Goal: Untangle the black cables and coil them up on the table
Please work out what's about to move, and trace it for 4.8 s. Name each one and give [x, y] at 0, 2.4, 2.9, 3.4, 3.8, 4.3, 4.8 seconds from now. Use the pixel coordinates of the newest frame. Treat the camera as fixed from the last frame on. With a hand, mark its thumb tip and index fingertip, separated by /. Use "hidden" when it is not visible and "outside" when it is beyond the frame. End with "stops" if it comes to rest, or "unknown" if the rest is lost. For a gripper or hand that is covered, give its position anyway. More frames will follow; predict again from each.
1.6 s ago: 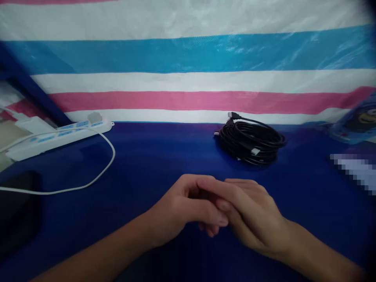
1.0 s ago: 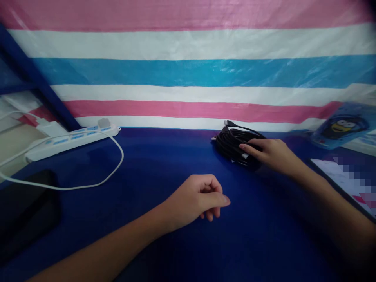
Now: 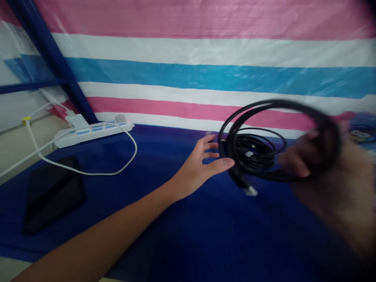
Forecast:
black HDMI cable: [279, 141] [213, 166] [213, 172] [234, 155] [281, 111] [303, 63] [303, 45]
left hand: [233, 160]/[217, 141] [163, 125]/[172, 137] [168, 127]/[174, 140] [208, 118]/[208, 130] unknown

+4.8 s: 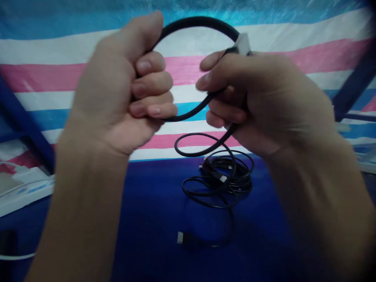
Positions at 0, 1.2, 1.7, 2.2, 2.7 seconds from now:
black HDMI cable: [209, 106] [219, 140] [218, 131] [219, 166] [210, 105]
left hand: [159, 20]/[144, 62] [238, 39]/[209, 101] unknown
right hand: [204, 80]/[222, 82] [219, 103]/[202, 89] [236, 60]/[222, 68] [214, 116]/[215, 123] [232, 59]/[217, 85]

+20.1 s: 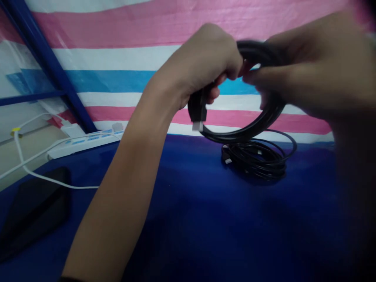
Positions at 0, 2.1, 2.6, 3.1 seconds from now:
black HDMI cable: [240, 92] [174, 147] stops
black HDMI cable: [258, 154] [258, 138] [266, 120] [281, 84]
left hand: [238, 52]/[229, 71] [196, 124]/[190, 122] [250, 122]/[247, 124] [243, 97]/[235, 85]
right hand: [251, 87]/[260, 90] [254, 121]/[252, 124] unknown

